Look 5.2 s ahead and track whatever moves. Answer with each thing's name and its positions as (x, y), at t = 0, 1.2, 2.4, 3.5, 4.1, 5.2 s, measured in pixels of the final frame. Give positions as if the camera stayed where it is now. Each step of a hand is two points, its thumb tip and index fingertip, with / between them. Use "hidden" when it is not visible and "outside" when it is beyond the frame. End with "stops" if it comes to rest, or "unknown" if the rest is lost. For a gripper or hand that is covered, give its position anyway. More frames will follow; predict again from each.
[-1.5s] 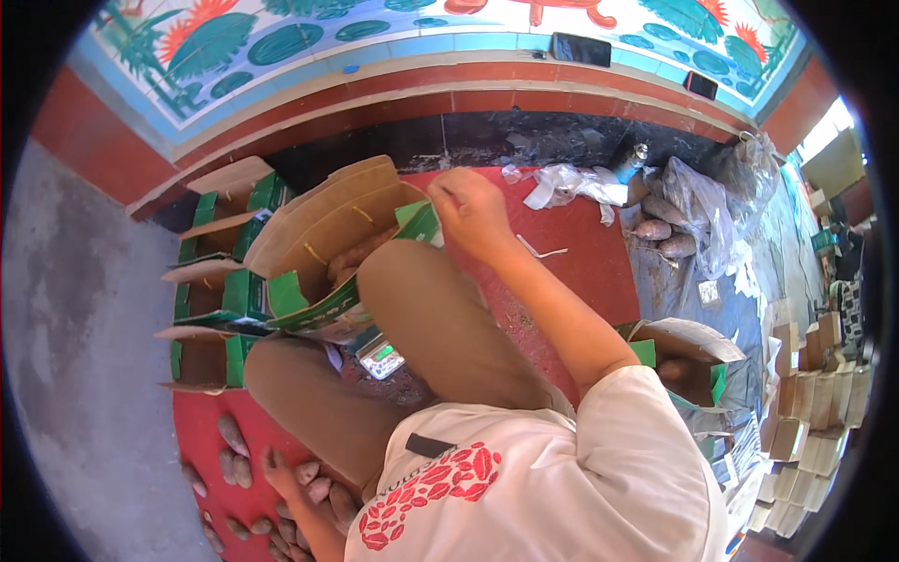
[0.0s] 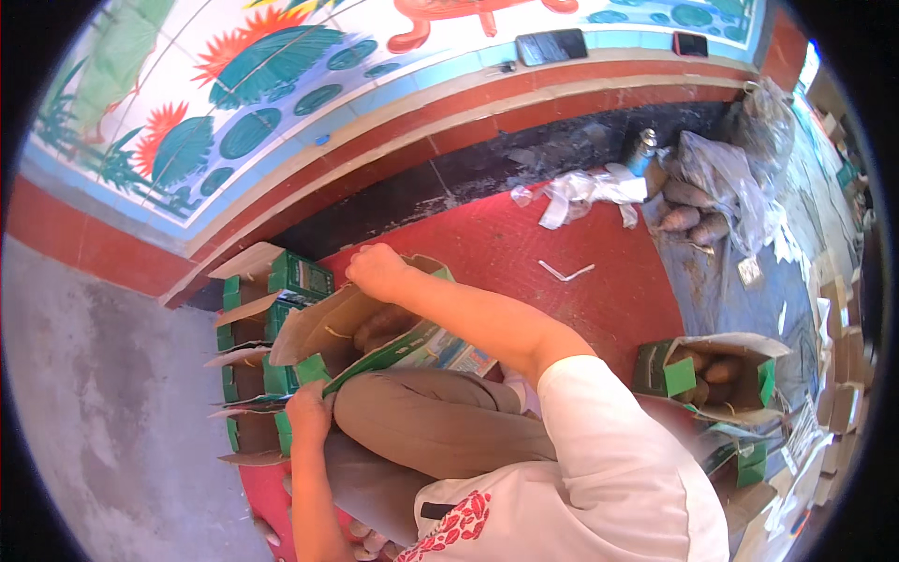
green cardboard box with sweet potatoes: (372, 334) (681, 280) (673, 296) stops
green cardboard box: (258, 433) (258, 433) (276, 441) (292, 471) (274, 515) (331, 354)
left hand: (337, 395)/(330, 391) (544, 300)/(539, 296) (295, 463)/(278, 455) (309, 500)/(309, 499) (233, 518)/(232, 525) (344, 349)/(333, 355)
right hand: (369, 278)/(369, 277) (736, 235)/(731, 236) (403, 278)/(401, 275) (404, 277)/(406, 275) (403, 280)/(405, 278) (434, 290)/(431, 282)

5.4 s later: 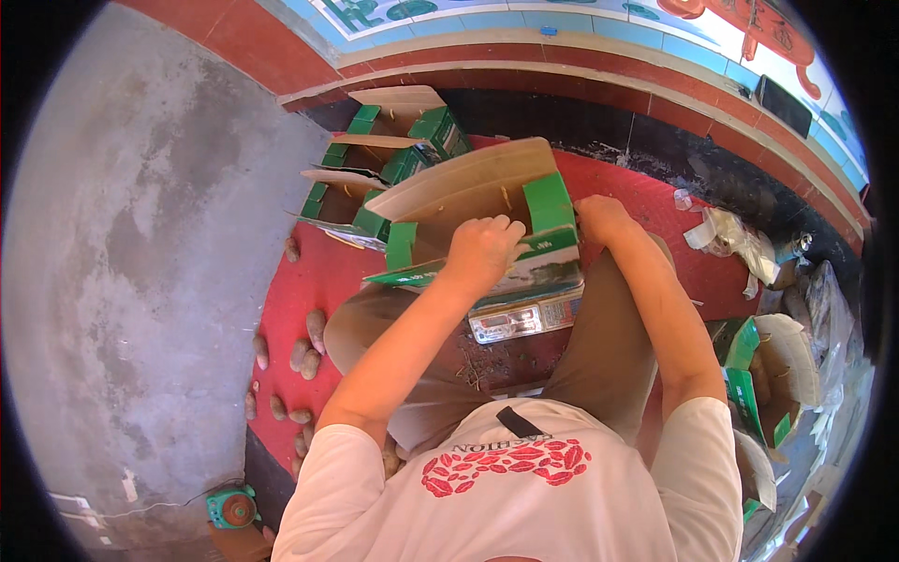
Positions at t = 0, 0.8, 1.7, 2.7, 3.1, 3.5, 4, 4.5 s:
green cardboard box: (475, 232) (503, 229) (490, 227) stops
left hand: (520, 248)/(512, 239) (468, 274)/(456, 258) (643, 318)/(651, 282) (506, 239)/(496, 198) (647, 394)/(667, 313) (594, 388)/(626, 349) (567, 367)/(590, 346) (569, 357)/(570, 289)
right hand: (582, 223)/(583, 216) (603, 170)/(604, 161) (434, 195)/(430, 191) (422, 199)/(422, 193) (419, 202)/(416, 199) (402, 220)/(400, 215) (382, 253)/(382, 245) (394, 258)/(397, 251)

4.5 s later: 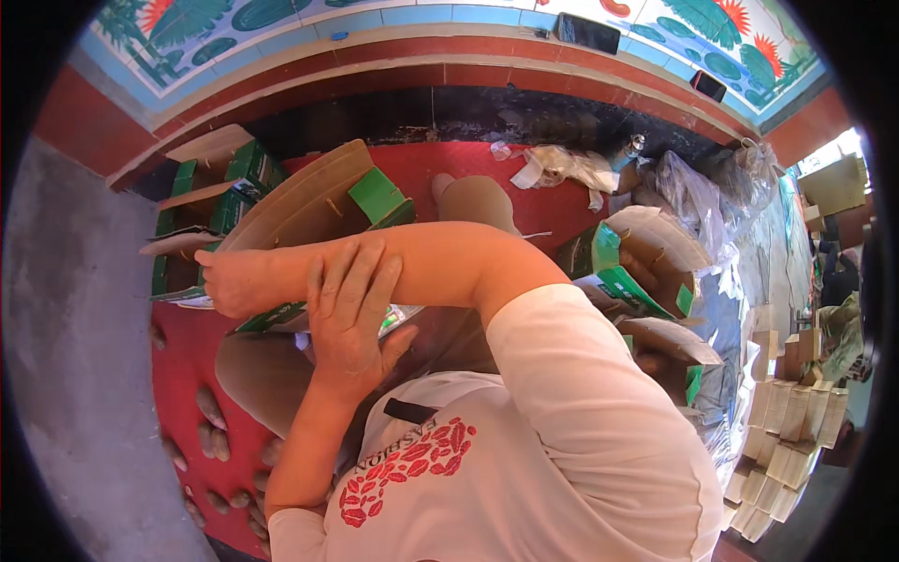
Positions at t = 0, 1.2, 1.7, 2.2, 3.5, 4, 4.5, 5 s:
left hand: (422, 322)/(395, 260) (384, 338)/(379, 303) (355, 345)/(341, 313) (347, 349)/(335, 340) (335, 352)/(329, 358) (233, 383)/(237, 391) (311, 454)/(317, 459) (376, 464)/(361, 479)
right hand: (239, 302)/(239, 293) (253, 296)/(249, 290) (247, 273)/(244, 266) (230, 296)/(244, 285) (330, 453)/(318, 436) (335, 301)/(345, 298) (400, 316)/(411, 309) (391, 312)/(399, 303)

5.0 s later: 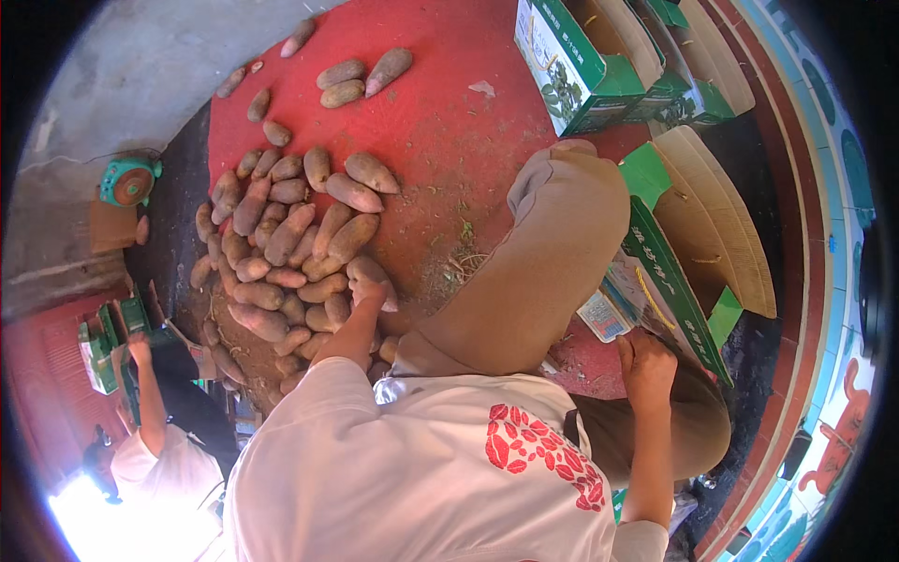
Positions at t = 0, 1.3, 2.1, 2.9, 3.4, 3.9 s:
large sweet potato: (371, 281) (431, 122) (705, 272) hidden hidden hidden
left hand: (389, 285)/(363, 269) (361, 131)/(390, 139) (660, 233)/(659, 206) (487, 116)/(489, 110) (368, 297)/(359, 285) (386, 366)/(388, 345)
right hand: (625, 341)/(636, 350) (655, 297)/(664, 288) (648, 280)/(650, 280) (682, 298)/(686, 300) (692, 307)/(696, 306) (694, 305)/(695, 301)

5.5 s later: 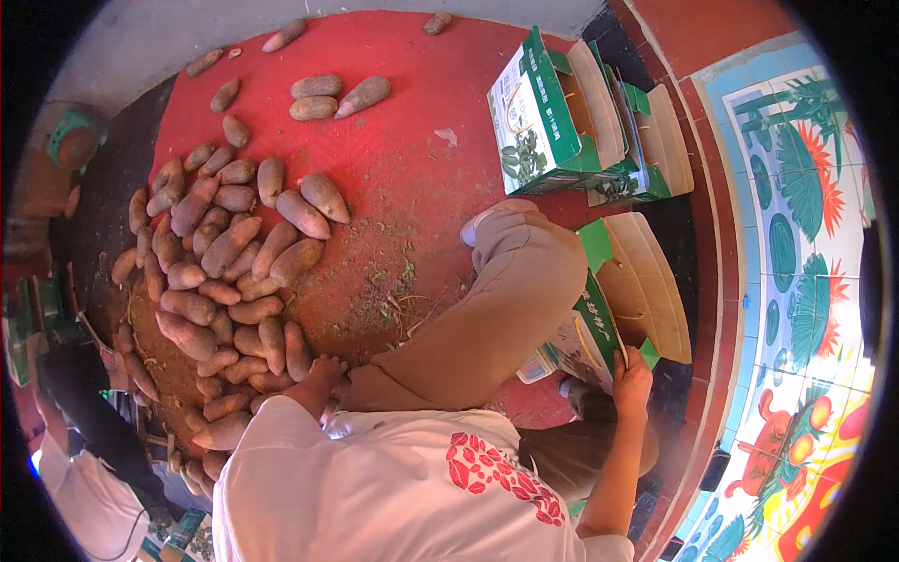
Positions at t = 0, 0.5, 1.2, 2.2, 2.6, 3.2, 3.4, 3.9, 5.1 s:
long tapered sweet potato: (341, 386) (339, 380) (346, 329) (465, 166) (652, 287) (611, 308) hidden hidden hidden
reddish sweet potato: (296, 350) (296, 350) (296, 350) (296, 350) (296, 350) (296, 350) (296, 350) (296, 350) (323, 350)
left hand: (341, 379)/(342, 372) (341, 374)/(343, 367) (338, 330)/(336, 304) (430, 180)/(404, 131) (624, 286)/(642, 234) (598, 312)/(610, 289) (615, 307)/(622, 294) (372, 231)/(370, 225) (319, 326)/(318, 305)
right hand: (622, 352)/(625, 351) (620, 352)/(624, 351) (612, 355)/(617, 348) (603, 348)/(611, 345) (601, 349)/(607, 346) (605, 344)/(608, 342) (607, 346)/(608, 345) (609, 350)/(612, 345) (618, 353)/(621, 348)

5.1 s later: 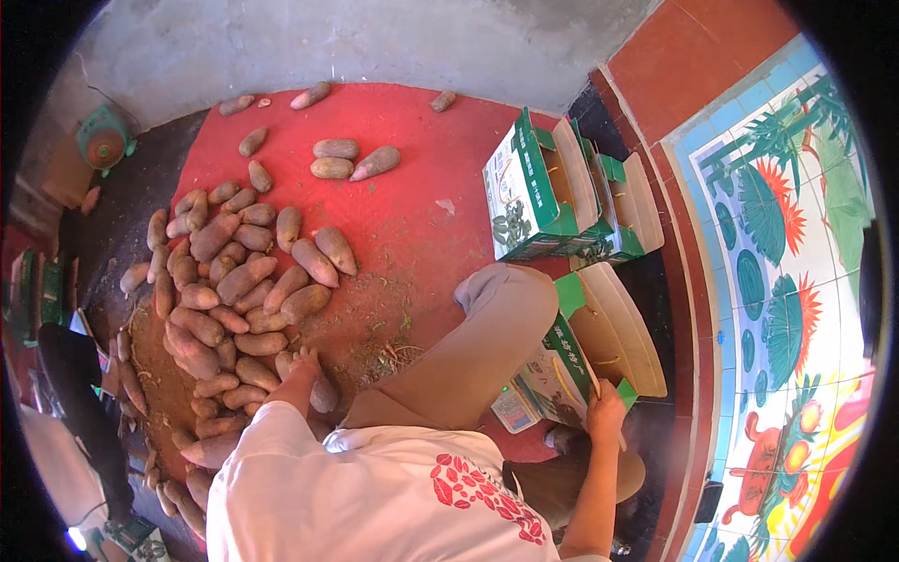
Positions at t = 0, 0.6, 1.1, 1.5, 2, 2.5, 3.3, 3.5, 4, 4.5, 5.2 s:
reddish sweet potato: (320, 389) (317, 405) (325, 402) (368, 325) (680, 353) (617, 364) hidden hidden hidden hidden hidden
brown sweet potato: (305, 302) (305, 302) (305, 302) (305, 302) (305, 302) (305, 302) (305, 302) (305, 302) (305, 302) (323, 299) (327, 320)
left hand: (317, 370)/(317, 351) (313, 381)/(312, 370) (324, 401)/(322, 387) (344, 313)/(331, 303) (576, 293)/(573, 258) (579, 336)/(594, 318) (348, 275)/(341, 267) (294, 334)/(284, 324) (294, 387)/(292, 378) (313, 322)/(298, 298) (330, 340)/(302, 323)
right hand: (597, 390)/(600, 385) (596, 390)/(600, 383) (596, 395)/(601, 384) (587, 386)/(592, 379) (581, 384)/(586, 381) (581, 381)/(586, 378) (584, 368)/(588, 370) (581, 370)/(588, 370) (593, 377)/(598, 375) (606, 397)/(611, 391) (601, 392)/(606, 385)

